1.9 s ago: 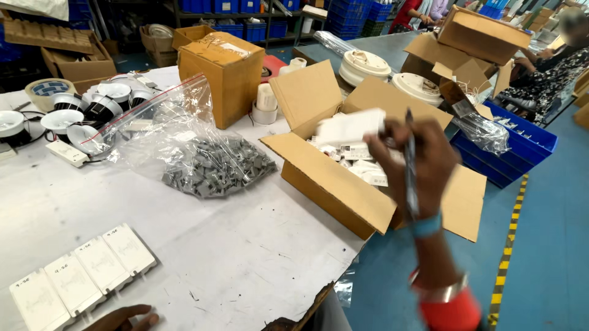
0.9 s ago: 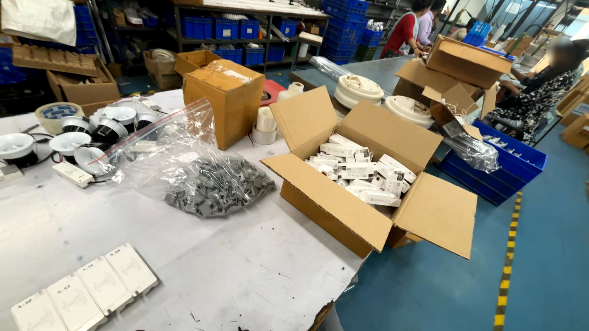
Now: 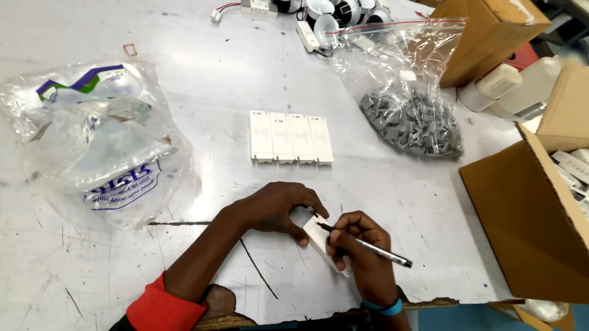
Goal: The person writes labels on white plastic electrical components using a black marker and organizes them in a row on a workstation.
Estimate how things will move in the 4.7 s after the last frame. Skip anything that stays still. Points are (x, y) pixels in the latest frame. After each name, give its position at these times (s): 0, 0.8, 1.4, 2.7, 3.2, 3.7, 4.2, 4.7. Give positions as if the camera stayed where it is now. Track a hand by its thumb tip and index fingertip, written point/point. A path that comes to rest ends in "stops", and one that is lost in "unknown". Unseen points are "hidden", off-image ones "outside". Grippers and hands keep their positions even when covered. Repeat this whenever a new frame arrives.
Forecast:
black marker pen: (366, 246) (384, 236) (362, 247) (367, 249) (367, 248) (371, 248) (371, 249) (375, 234)
white plastic LED driver: (325, 241) (330, 246) (326, 247) (329, 248) (328, 248) (329, 247) (328, 249) (354, 205)
left hand: (303, 247)/(324, 218) (323, 230)/(322, 217) (304, 252)/(328, 228) (305, 250)/(328, 225) (304, 251)/(327, 227) (305, 250)/(328, 226) (303, 252)/(326, 228) (317, 208)/(314, 198)
right hand: (339, 230)/(338, 228) (377, 220)/(367, 216) (335, 239)/(332, 240) (336, 234)/(335, 243) (336, 232)/(335, 241) (340, 230)/(338, 239) (343, 231)/(341, 241) (344, 222)/(362, 209)

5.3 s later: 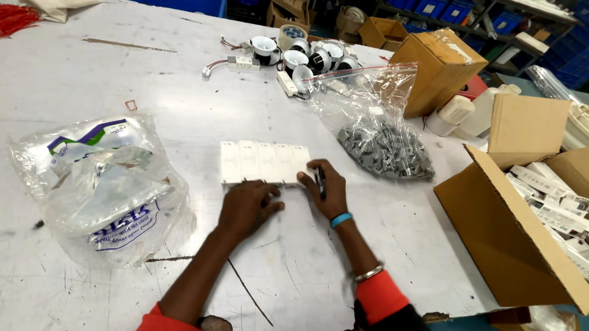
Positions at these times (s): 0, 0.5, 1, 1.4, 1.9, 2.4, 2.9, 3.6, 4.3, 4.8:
black marker pen: (321, 182) outside outside (353, 287) (338, 296) (341, 267) (343, 263) (337, 260) (343, 259) (342, 257)
white plastic LED driver: hidden hidden (571, 202) (328, 257) (306, 259) stops
white plastic LED driver: (231, 162) (220, 157) stops
white plastic LED driver: (249, 161) (238, 155) stops
white plastic LED driver: (268, 162) (256, 157) stops
white plastic LED driver: (285, 164) (274, 157) stops
left hand: (284, 208)/(277, 199) (285, 205)/(282, 204) (285, 216)/(274, 218) (297, 261)/(308, 222) (297, 278)/(308, 244) (286, 269)/(304, 242) stops
right hand: (302, 172)/(312, 167) outside (569, 210)/(582, 202) (340, 267)/(343, 265) (314, 282)/(327, 277) (316, 251)/(309, 242) (316, 255)/(314, 260) (312, 250)/(309, 258) (317, 249)/(313, 256) (316, 247)/(313, 256)

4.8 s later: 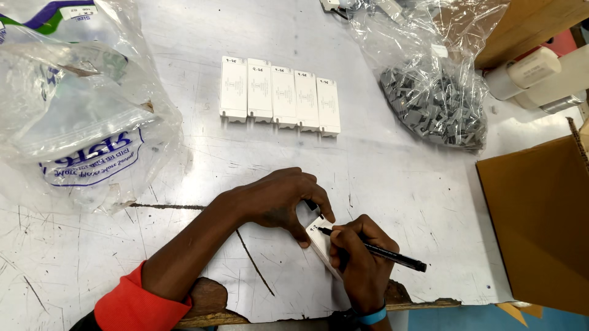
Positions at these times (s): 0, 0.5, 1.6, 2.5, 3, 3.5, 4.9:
black marker pen: (373, 248) (373, 247) (372, 135) outside outside hidden (402, 316)
white plastic LED driver: (325, 243) (325, 241) (351, 110) (328, 107) stops
left hand: (303, 251)/(326, 221) (303, 251)/(325, 221) (324, 204)/(316, 199) (317, 193)/(321, 181) (314, 192)/(329, 184) (311, 190)/(332, 190) (311, 249)/(332, 216)
right hand: (342, 228)/(337, 239) (342, 226)/(337, 236) (347, 123)/(362, 123) outside outside outside (379, 269)/(396, 281)

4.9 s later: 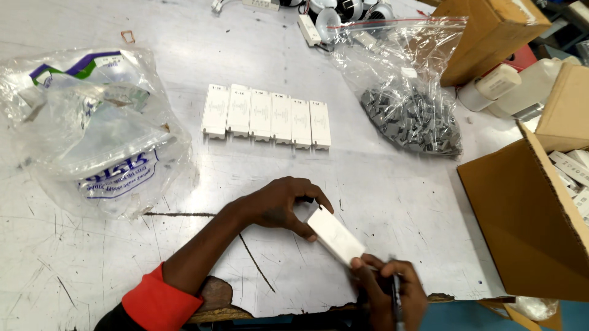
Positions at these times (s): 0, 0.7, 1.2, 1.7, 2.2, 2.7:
black marker pen: (397, 296) (363, 238) (359, 239) (360, 239) (361, 238) (366, 238)
white plastic LED driver: (336, 237) (321, 239) stops
left hand: (311, 242)/(328, 213) (303, 247)/(319, 218) stops
right hand: (373, 256)/(388, 266) (330, 225)/(328, 229) (327, 223)/(325, 230) (328, 223)/(327, 232) (330, 220)/(327, 228) (334, 220)/(330, 227)

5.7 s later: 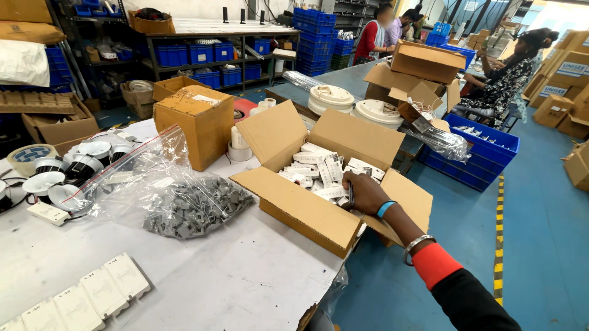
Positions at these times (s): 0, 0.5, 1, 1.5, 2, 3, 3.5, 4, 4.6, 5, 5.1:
black marker pen: (351, 193) (379, 173) (288, 314) (286, 292) (223, 319) outside outside outside outside stops
white plastic LED driver: hidden (353, 170) (224, 323) (281, 265) outside outside stops
right hand: (342, 204)/(350, 189) (342, 174)/(370, 170) (256, 293)/(269, 298) (272, 288)/(258, 284) outside/(214, 322) outside outside outside outside stops

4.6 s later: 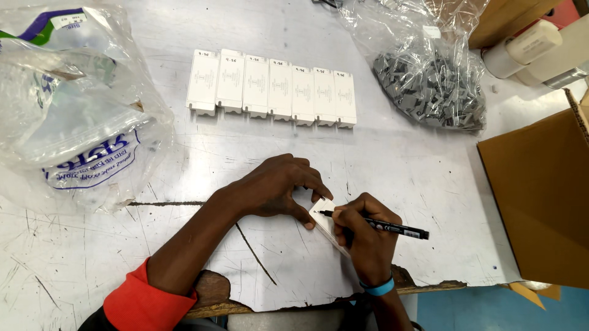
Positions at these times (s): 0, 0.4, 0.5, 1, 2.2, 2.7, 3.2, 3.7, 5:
black marker pen: (374, 224) (372, 222) (372, 221) (376, 222) (398, 157) (452, 157) outside outside (389, 211)
white plastic LED driver: (330, 223) (330, 223) (330, 223) (331, 223) (377, 130) (362, 102) stops
white plastic LED driver: hidden hidden hidden hidden hidden hidden outside outside (362, 221)
left hand: (309, 232)/(327, 202) (309, 232)/(327, 202) (309, 232)/(327, 202) (309, 233)/(326, 203) (321, 195)/(315, 181) (319, 190)/(313, 182) (299, 165)/(306, 159) (295, 165)/(301, 161) (323, 228)/(336, 176)
right hand: (342, 210)/(341, 218) (342, 208)/(338, 216) (342, 207)/(339, 215) (345, 205)/(342, 215) (368, 144)/(388, 138) (434, 128)/(450, 119) outside outside (368, 192)/(366, 184)

